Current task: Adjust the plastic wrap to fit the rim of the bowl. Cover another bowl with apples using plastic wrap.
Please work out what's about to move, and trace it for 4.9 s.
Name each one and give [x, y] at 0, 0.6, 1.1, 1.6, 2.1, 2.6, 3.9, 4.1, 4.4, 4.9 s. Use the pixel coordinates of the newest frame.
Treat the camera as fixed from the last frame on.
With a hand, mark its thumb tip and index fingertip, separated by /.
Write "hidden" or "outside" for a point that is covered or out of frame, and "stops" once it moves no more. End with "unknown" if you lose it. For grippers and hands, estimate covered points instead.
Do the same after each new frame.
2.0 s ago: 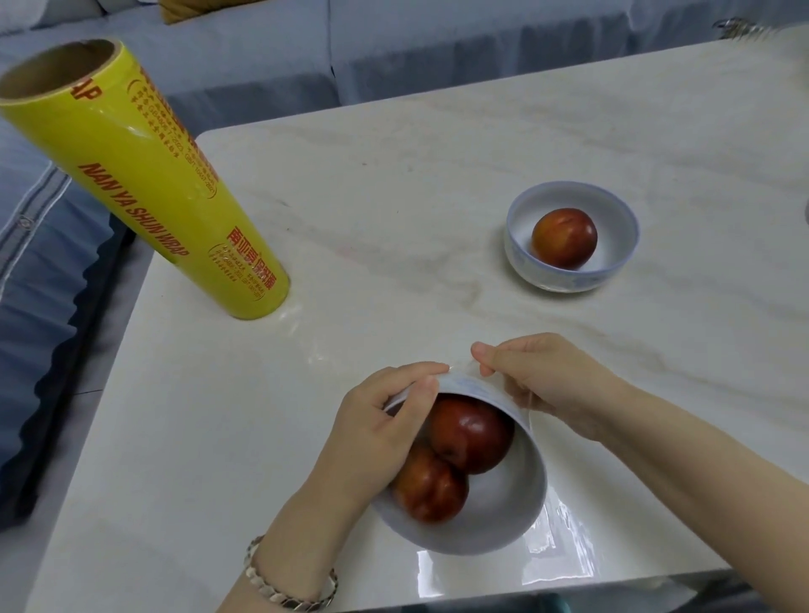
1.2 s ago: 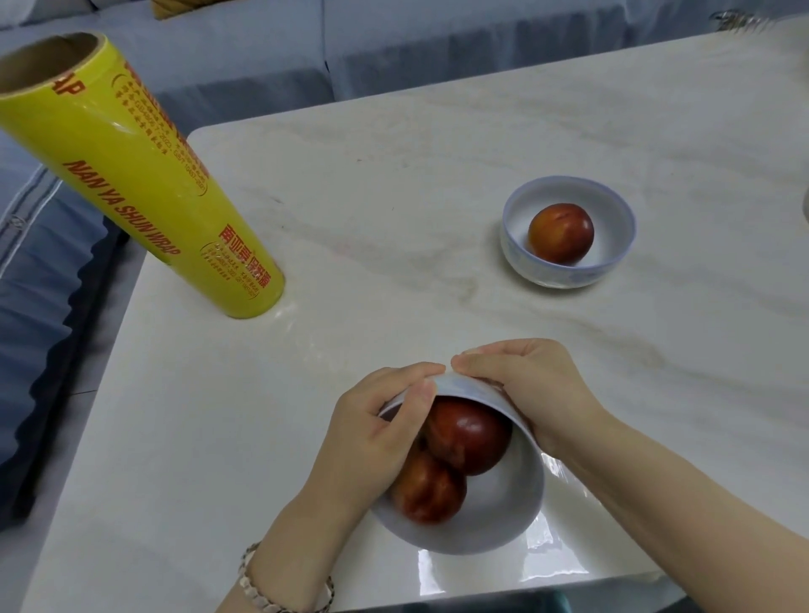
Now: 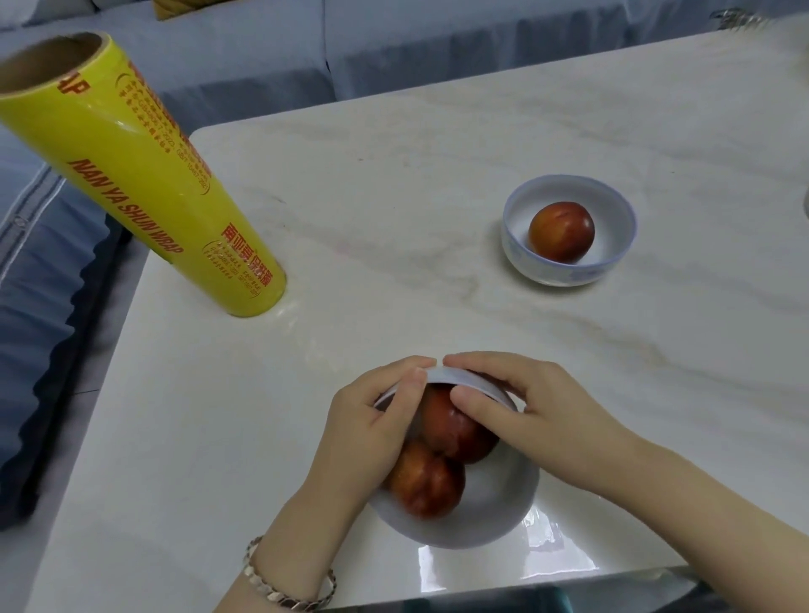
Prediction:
white bowl with two red fruits: [454, 459] [457, 436] [428, 444] [440, 453] [448, 455] [447, 445] [434, 384] [417, 324] [403, 198] [435, 193]
left hand: [426, 368]/[445, 364] [386, 363]/[414, 368] [393, 378]/[417, 364] [409, 381]/[432, 366] [418, 381]/[439, 367] [420, 374]/[439, 366] [390, 301]/[400, 335] [371, 262]/[392, 296] [360, 311]/[375, 313] [387, 325]/[408, 318]
right hand: [445, 388]/[429, 356] [519, 386]/[473, 372] [457, 363]/[444, 363] [468, 374]/[464, 384] [481, 362]/[473, 377] [457, 354]/[478, 345] [502, 388]/[479, 405] [499, 338]/[494, 372] [472, 235]/[466, 255] [533, 272]/[524, 303]

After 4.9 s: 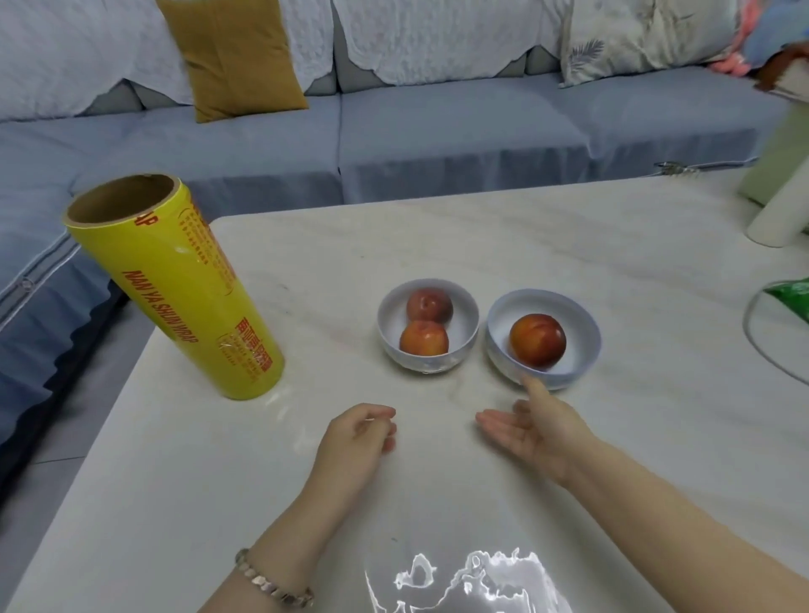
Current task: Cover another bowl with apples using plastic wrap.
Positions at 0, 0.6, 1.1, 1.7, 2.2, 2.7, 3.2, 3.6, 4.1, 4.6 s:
blue-rimmed bowl with one red fruit: [542, 339] [554, 396] [431, 487] [430, 500] stops
yellow roll of plastic wrap: [186, 293] [186, 293] [186, 293] [189, 316] [328, 430] [372, 472] [351, 478] [343, 466] [347, 452] [368, 435]
clear sheet of plastic wrap: hidden hidden hidden hidden hidden hidden hidden [429, 337] [426, 354] [439, 317]
left hand: [378, 420]/[398, 413] [378, 440]/[396, 438] [302, 422]/[248, 393] [255, 319]/[154, 297] [386, 396]/[336, 337] [394, 448]/[366, 377] [401, 470]/[336, 364] [413, 463]/[323, 345] [412, 424]/[330, 332] [380, 386]/[360, 356]
right hand: [513, 376]/[506, 402] [598, 422]/[578, 411] [497, 486]/[465, 460] [402, 402]/[390, 383] [363, 329]/[373, 300] [407, 346]/[435, 293] [442, 316]/[437, 327] [408, 326]/[405, 352] [371, 396]/[375, 383] [413, 344]/[418, 354]

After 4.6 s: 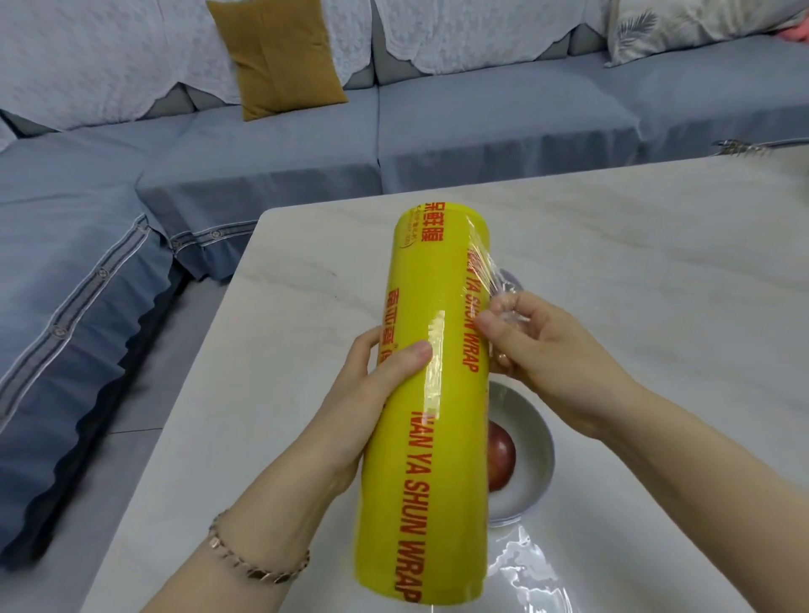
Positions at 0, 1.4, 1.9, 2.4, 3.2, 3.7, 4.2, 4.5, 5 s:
yellow roll of plastic wrap: [430, 398] [391, 378] [402, 363] [389, 367] [455, 345] [530, 367] [484, 372] [460, 369] [468, 371]
clear sheet of plastic wrap: [496, 291] [446, 383] [470, 370] [460, 388] [520, 350] [585, 359] [545, 386] [532, 390] [537, 393]
left hand: [441, 354]/[415, 331] [387, 337]/[362, 321] [399, 317]/[367, 308] [423, 328]/[354, 280] [475, 323]/[418, 276] [579, 348]/[509, 296] [506, 343]/[464, 314] [472, 338]/[461, 320] [502, 346]/[452, 314]
right hand: [470, 316]/[474, 326] [449, 444]/[451, 447] [473, 403]/[470, 418] [469, 395]/[473, 434] [543, 306]/[537, 330] [610, 339]/[606, 364] [545, 379]/[568, 432] [546, 370]/[553, 426] [557, 383]/[559, 426]

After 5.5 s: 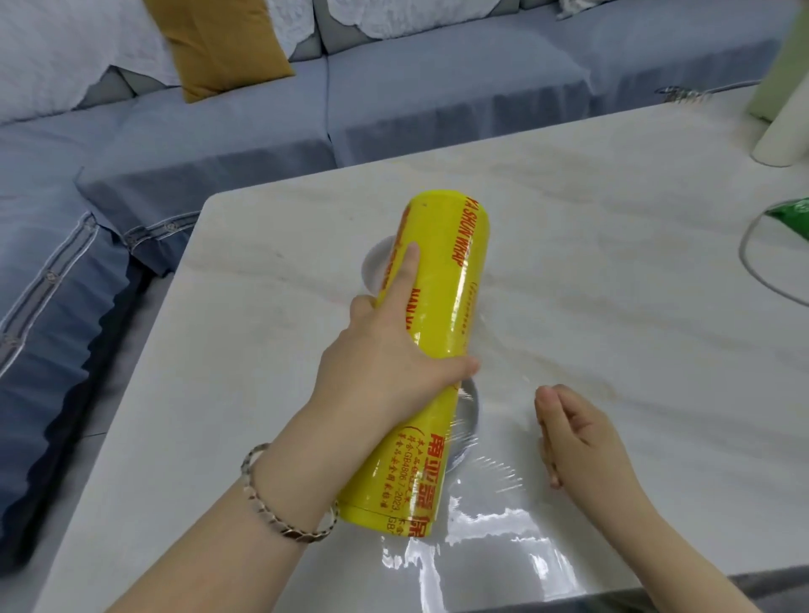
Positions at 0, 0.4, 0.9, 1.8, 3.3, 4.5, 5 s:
yellow roll of plastic wrap: [416, 363] [421, 380] [415, 384] [425, 383] [319, 427] [311, 445] [315, 451]
clear sheet of plastic wrap: [496, 417] [462, 430] [455, 434] [471, 410] [425, 410] [438, 406] [432, 409]
left hand: [487, 355]/[410, 228] [484, 367]/[424, 245] [479, 376]/[420, 246] [491, 375]/[435, 249] [374, 372]/[289, 293] [354, 373]/[272, 337] [344, 352]/[305, 302]
right hand: [539, 386]/[551, 432] [487, 426]/[483, 461] [478, 423]/[473, 432] [511, 347]/[517, 342] [463, 383]/[452, 361] [504, 363]/[476, 360] [356, 317]/[350, 284]

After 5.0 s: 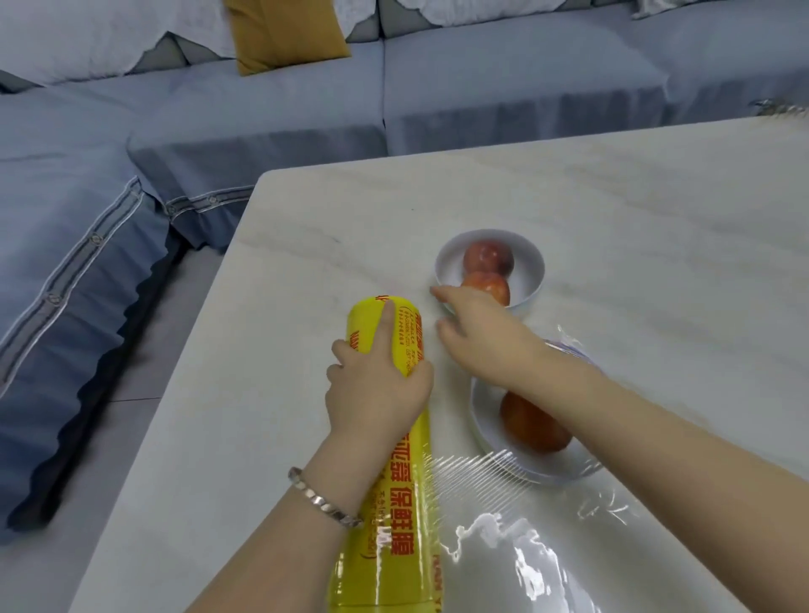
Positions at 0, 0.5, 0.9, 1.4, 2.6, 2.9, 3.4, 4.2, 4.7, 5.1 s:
yellow roll of plastic wrap: [386, 458] [383, 446] [378, 446] [386, 443] [376, 456] [376, 456] [373, 453] [373, 451] [369, 454] [368, 420]
clear sheet of plastic wrap: [518, 427] [514, 427] [514, 424] [521, 425] [524, 432] [530, 428] [527, 433] [532, 430] stops
left hand: [422, 354]/[383, 295] [413, 349]/[386, 296] [408, 350]/[388, 297] [419, 345]/[426, 299] [406, 349]/[391, 299] [405, 349]/[381, 299] [406, 347]/[376, 299] [409, 367]/[342, 329] [408, 383]/[342, 343] [392, 365]/[317, 323]
right hand: [441, 318]/[432, 281] [411, 354]/[415, 332] [430, 346]/[417, 334] [467, 353]/[457, 340] [400, 406]/[440, 397] [426, 386]/[445, 398] [448, 417]/[435, 445] [426, 441]/[407, 425] [444, 476]/[409, 505] [385, 506]/[439, 494]

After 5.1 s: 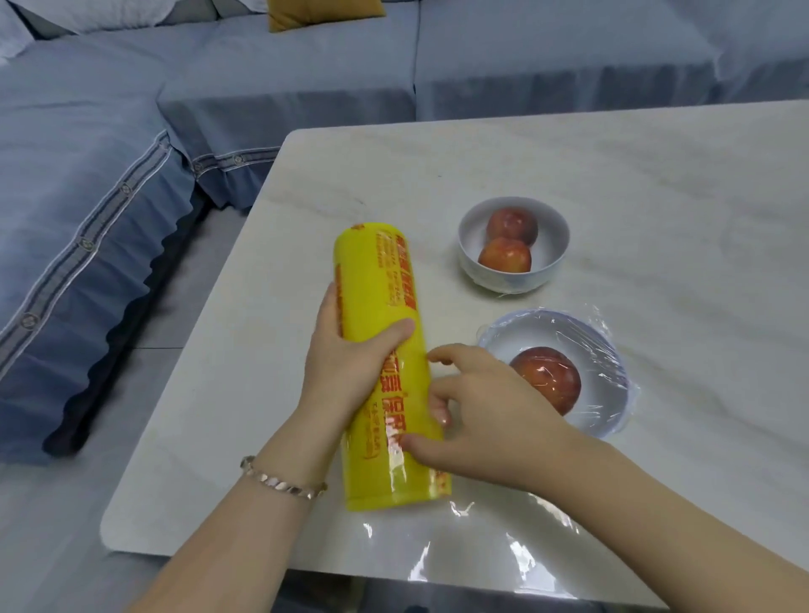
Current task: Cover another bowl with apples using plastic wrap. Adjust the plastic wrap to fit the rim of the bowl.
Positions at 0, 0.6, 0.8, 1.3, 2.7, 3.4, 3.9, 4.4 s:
yellow roll of plastic wrap: [386, 365] [367, 346] [364, 345] [356, 346] [315, 191] stops
clear sheet of plastic wrap: [549, 386] [547, 382] [548, 380] [545, 390] [545, 390] [533, 394] [526, 398] [537, 396]
left hand: [411, 316]/[341, 273] [388, 297]/[332, 270] [379, 296]/[322, 272] [364, 292]/[321, 268] [347, 212]/[261, 183] [473, 357]/[462, 371] [455, 325]/[448, 341] [479, 319]/[456, 343]
right hand: [398, 441]/[449, 433] [433, 390]/[451, 402] [465, 420]/[469, 425] [418, 293]/[416, 249] [568, 307]/[564, 291] [606, 384]/[598, 357] [498, 331]/[491, 333] [516, 318]/[530, 333]

